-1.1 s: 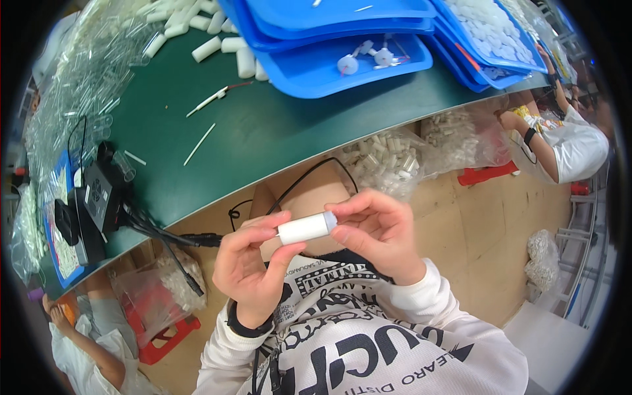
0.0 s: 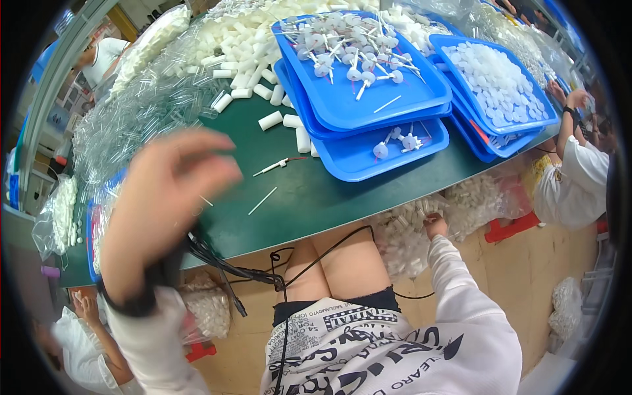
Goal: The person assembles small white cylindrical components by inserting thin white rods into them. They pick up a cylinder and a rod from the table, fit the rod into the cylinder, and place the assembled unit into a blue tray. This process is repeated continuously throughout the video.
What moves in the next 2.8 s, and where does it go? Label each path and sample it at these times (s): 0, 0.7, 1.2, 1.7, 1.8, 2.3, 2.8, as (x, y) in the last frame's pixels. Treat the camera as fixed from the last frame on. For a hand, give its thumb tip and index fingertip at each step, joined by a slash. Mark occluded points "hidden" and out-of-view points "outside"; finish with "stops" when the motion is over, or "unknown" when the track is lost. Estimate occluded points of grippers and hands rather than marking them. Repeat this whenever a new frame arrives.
bunch of white cylinders: (247, 71) (244, 59) (239, 107) (225, 110) (226, 118) stops
white cylinder: hidden hidden (210, 177) (210, 177) (210, 177) (235, 169) (248, 153)
left hand: (230, 173)/(228, 150) (268, 57)/(254, 43) (254, 105)/(255, 81) (214, 112)/(224, 101) (207, 109)/(214, 99) (188, 101)/(197, 85) (179, 185)/(164, 176)
right hand: (425, 221)/(430, 217) (340, 269)/(335, 264) (258, 186)/(254, 160) (243, 165)/(240, 142) (218, 188)/(209, 167) (250, 180)/(243, 164) (289, 154)/(294, 143)

